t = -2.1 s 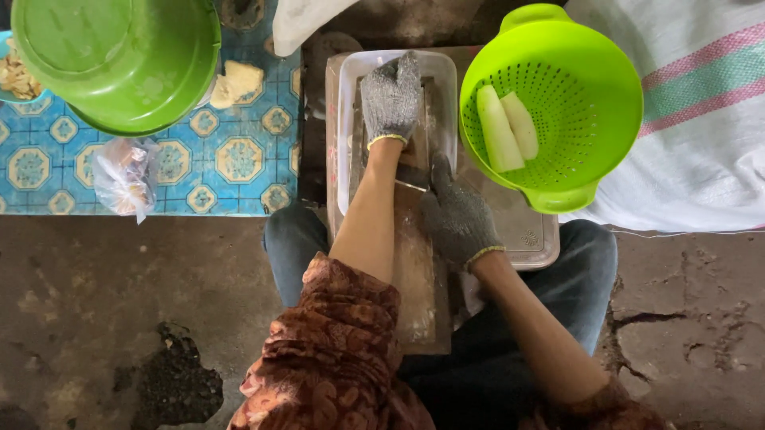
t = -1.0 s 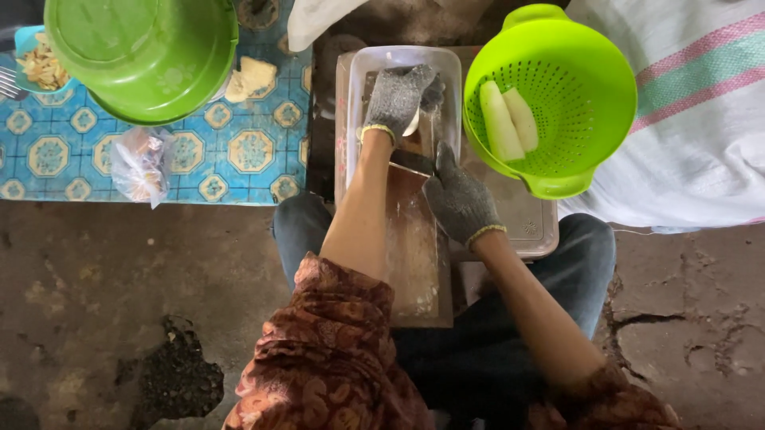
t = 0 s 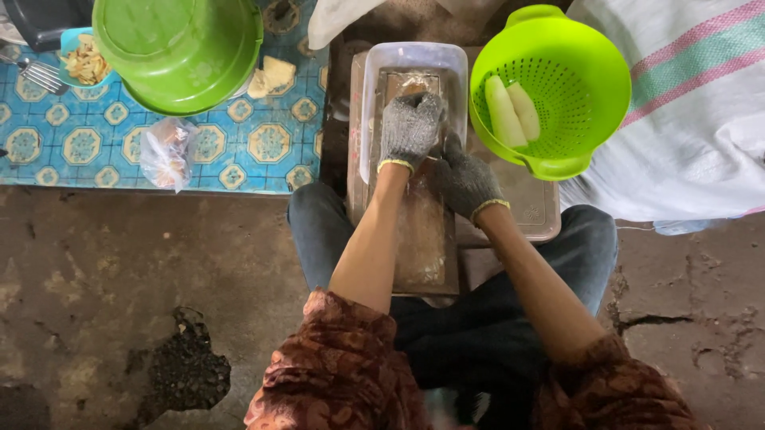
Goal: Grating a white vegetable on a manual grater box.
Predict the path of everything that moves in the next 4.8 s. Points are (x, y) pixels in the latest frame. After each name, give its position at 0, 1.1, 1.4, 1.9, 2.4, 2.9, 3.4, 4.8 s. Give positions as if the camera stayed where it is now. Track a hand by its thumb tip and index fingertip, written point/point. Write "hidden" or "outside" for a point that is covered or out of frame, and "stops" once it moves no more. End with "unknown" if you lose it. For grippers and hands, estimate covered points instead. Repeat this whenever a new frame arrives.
left hand: (436, 95)/(442, 113) (437, 112)/(440, 120) (436, 106)/(440, 116) (440, 92)/(442, 104) (440, 69)/(445, 82) (431, 17)/(434, 34) (429, 2)/(429, 15) (434, 87)/(435, 88)
right hand: (436, 161)/(444, 150) (431, 165)/(438, 157) (436, 164)/(441, 154) (437, 166)/(444, 150) (436, 144)/(449, 122) (442, 146)/(449, 110) (439, 147)/(449, 112) (433, 161)/(447, 144)

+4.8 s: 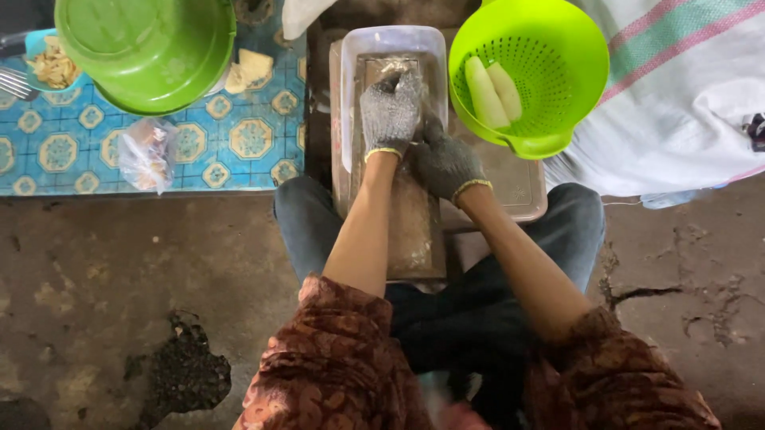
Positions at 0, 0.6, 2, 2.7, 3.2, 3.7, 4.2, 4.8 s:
left hand: (411, 77)/(412, 78) (418, 99)/(420, 115) (413, 81)/(413, 104) (414, 69)/(414, 66) (405, 28)/(406, 46) outside/(405, 2) (405, 0)/(417, 19) (407, 20)/(420, 35)
right hand: (415, 151)/(428, 134) (410, 146)/(417, 139) (412, 147)/(418, 141) (417, 143)/(429, 112) (415, 137)/(426, 107) (425, 139)/(435, 100) (426, 141)/(436, 105) (424, 139)/(433, 107)

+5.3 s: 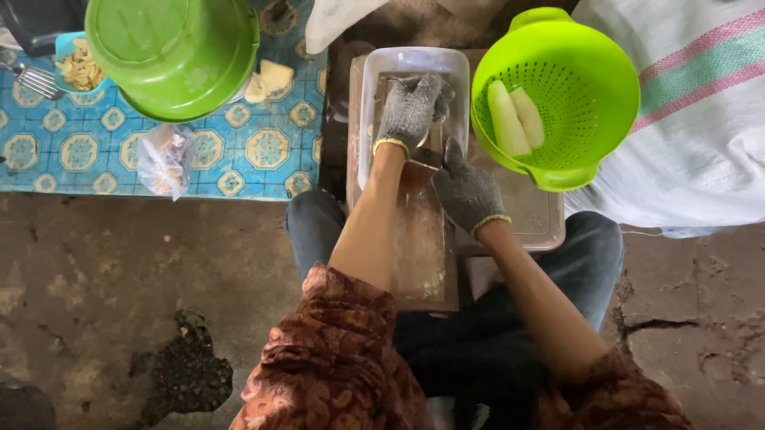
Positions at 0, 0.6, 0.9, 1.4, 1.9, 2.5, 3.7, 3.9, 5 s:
peeled white vegetable piece: (422, 135) hidden hidden hidden hidden hidden (421, 76) (420, 88) (421, 162)
left hand: (436, 82)/(447, 92) (442, 110)/(445, 126) (440, 119)/(448, 144) (439, 121)/(443, 144) (439, 123)/(440, 144) (437, 95)/(435, 107) (436, 25)/(450, 43) (439, 40)/(451, 50) (437, 106)/(443, 118)
right hand: (442, 176)/(454, 143) (439, 182)/(445, 174) (439, 181)/(445, 174) (435, 180)/(440, 178) (435, 181)/(440, 176) (439, 171)/(446, 144) (441, 162)/(453, 126) (441, 162)/(449, 126) (438, 178)/(449, 148)

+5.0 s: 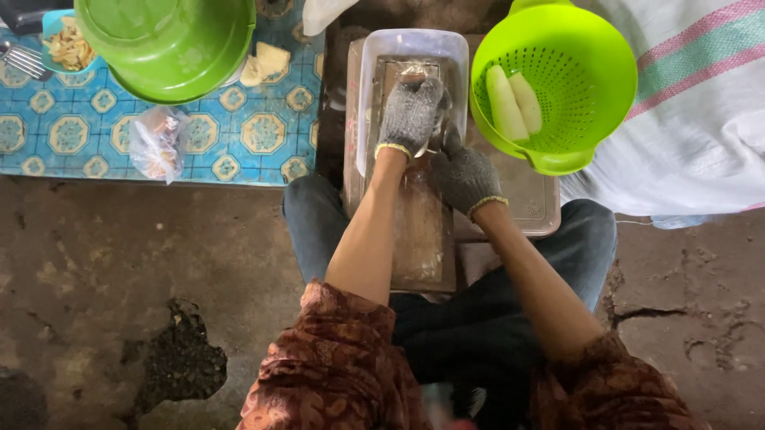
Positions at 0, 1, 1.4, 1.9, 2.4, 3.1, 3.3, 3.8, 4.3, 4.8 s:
left hand: (439, 86)/(445, 98) (436, 95)/(438, 112) (435, 92)/(443, 111) (436, 86)/(440, 99) (440, 69)/(441, 79) (422, 14)/(429, 37) outside/(434, 11) outside/(438, 19) (434, 27)/(430, 28) (436, 41)/(446, 60)
right hand: (438, 160)/(449, 131) (440, 161)/(452, 126) (436, 155)/(449, 124) (440, 150)/(450, 121) (438, 142)/(452, 112) (438, 142)/(448, 103) (442, 138)/(451, 100) (444, 139)/(453, 102) (441, 139)/(450, 106) (442, 143)/(449, 114)

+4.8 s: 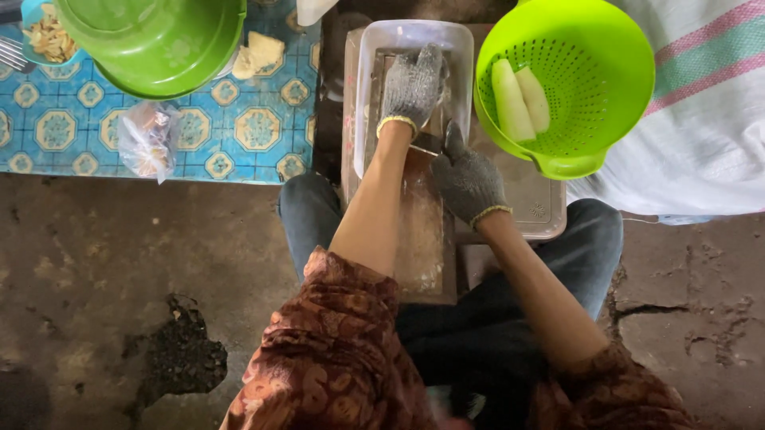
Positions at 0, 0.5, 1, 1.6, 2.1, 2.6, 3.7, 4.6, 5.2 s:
peeled white vegetable piece: hidden hidden hidden (420, 162) (421, 152) (421, 122) (426, 117) (426, 80) (421, 8)
left hand: (437, 51)/(447, 70) (432, 86)/(440, 100) (426, 120)/(438, 138) (438, 122)/(437, 113) (447, 127)/(444, 121) (439, 118)/(439, 104) (450, 109)/(447, 109) (445, 73)/(441, 72) outside/(440, 4)
right hand: (443, 161)/(451, 128) (438, 169)/(453, 133) (436, 175)/(449, 149) (436, 178)/(451, 144) (438, 174)/(448, 142) (437, 174)/(452, 139) (439, 169)/(444, 137) (438, 147)/(451, 119) (442, 146)/(456, 110)

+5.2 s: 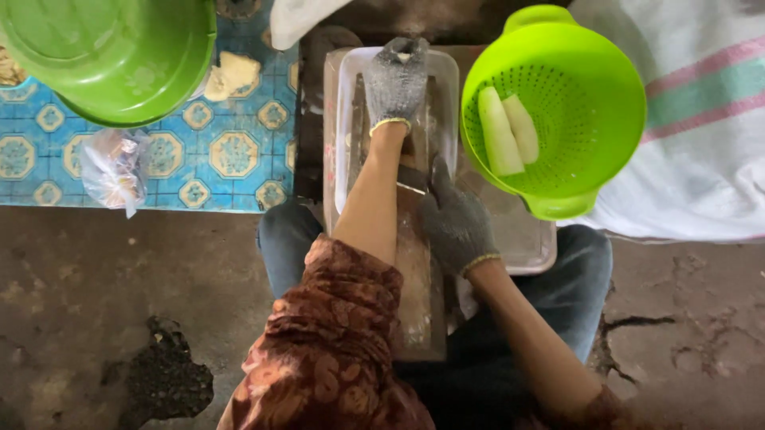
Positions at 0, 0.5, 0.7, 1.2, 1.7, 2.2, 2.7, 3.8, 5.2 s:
peeled white vegetable piece: (403, 59) (408, 95) (409, 109) (408, 141) (410, 192) (412, 219) (409, 206) (414, 214) (406, 163)
left hand: (423, 47)/(422, 53) (415, 33)/(422, 56) (420, 40)/(432, 59) (426, 97)/(415, 85) (426, 137)/(435, 146) (425, 165)/(426, 184) (414, 172)/(424, 159) (443, 196)/(437, 174) (426, 142)/(429, 162)
right hand: (428, 201)/(442, 161) (433, 203)/(440, 161) (432, 204)/(439, 164) (431, 205)/(437, 166) (430, 215)/(441, 180) (424, 222)/(433, 213) (433, 222)/(441, 188) (435, 221)/(437, 203) (433, 203)/(445, 169)

